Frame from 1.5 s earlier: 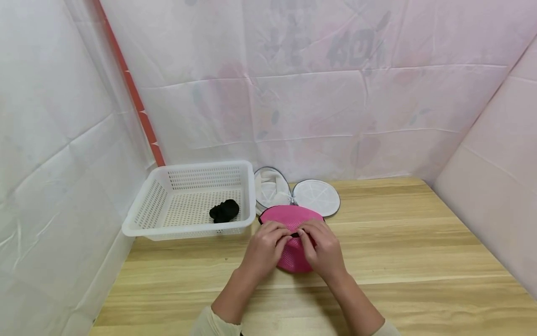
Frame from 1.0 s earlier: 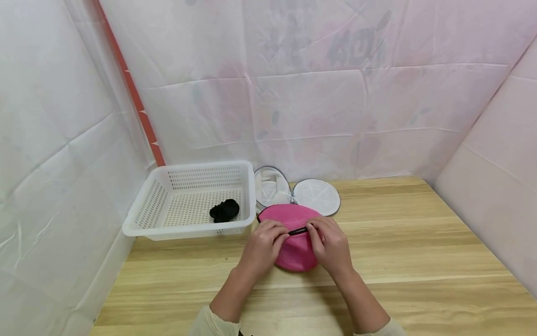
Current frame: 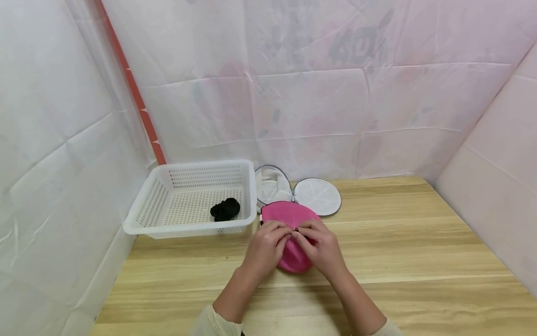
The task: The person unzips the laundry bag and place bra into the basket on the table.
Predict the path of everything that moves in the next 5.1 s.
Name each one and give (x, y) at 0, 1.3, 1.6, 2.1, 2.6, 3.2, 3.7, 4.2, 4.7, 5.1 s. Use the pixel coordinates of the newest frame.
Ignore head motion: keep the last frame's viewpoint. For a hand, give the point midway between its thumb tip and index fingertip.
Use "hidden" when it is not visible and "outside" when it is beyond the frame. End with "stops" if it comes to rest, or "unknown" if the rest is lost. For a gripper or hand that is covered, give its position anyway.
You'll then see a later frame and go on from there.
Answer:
right hand: (302, 237) (312, 231) (307, 234) (305, 235) (312, 231) (310, 232) (305, 234) (309, 232) (314, 230) (309, 231)

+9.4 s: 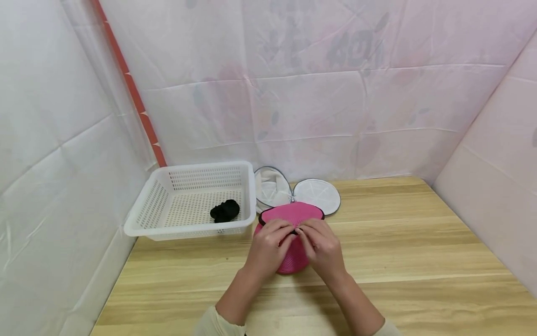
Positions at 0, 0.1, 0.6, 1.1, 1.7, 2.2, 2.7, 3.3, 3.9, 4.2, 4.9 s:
right hand: (305, 233) (305, 233) (311, 229) (315, 227) (305, 232) (306, 232) (315, 227) (308, 231) (309, 231) (315, 227) (307, 232)

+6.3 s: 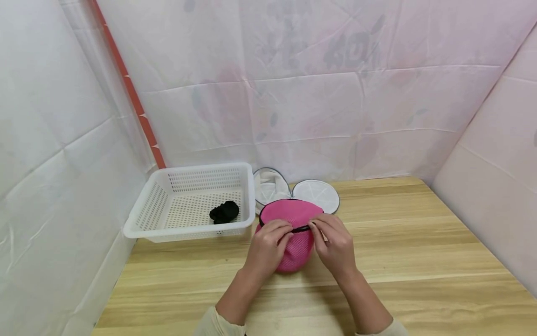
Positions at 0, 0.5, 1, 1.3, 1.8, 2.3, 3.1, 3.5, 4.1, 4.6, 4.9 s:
right hand: (318, 224) (307, 233) (312, 230) (316, 228) (308, 233) (307, 232) (314, 228) (307, 233) (311, 231) (319, 226) (315, 227)

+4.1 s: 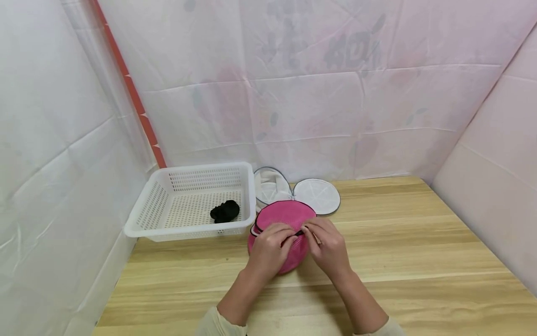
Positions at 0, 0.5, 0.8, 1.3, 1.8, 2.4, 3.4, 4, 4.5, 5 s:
left hand: (305, 238) (304, 237) (304, 235) (307, 236) (308, 238) (297, 253) (303, 259) (304, 252) (304, 228) (311, 242)
right hand: (311, 230) (319, 225) (315, 226) (306, 233) (311, 232) (326, 230) (331, 219) (321, 226) (328, 223) (327, 224)

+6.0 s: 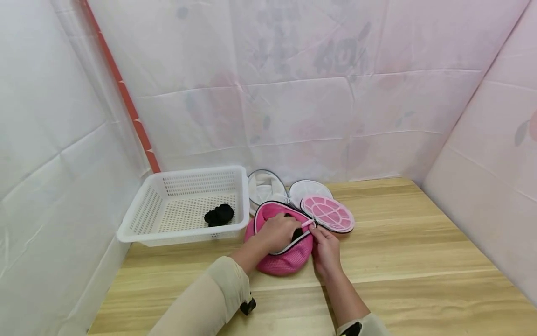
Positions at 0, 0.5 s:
black bundled garment: (293, 230) (283, 201)
left hand: (305, 235) (297, 211)

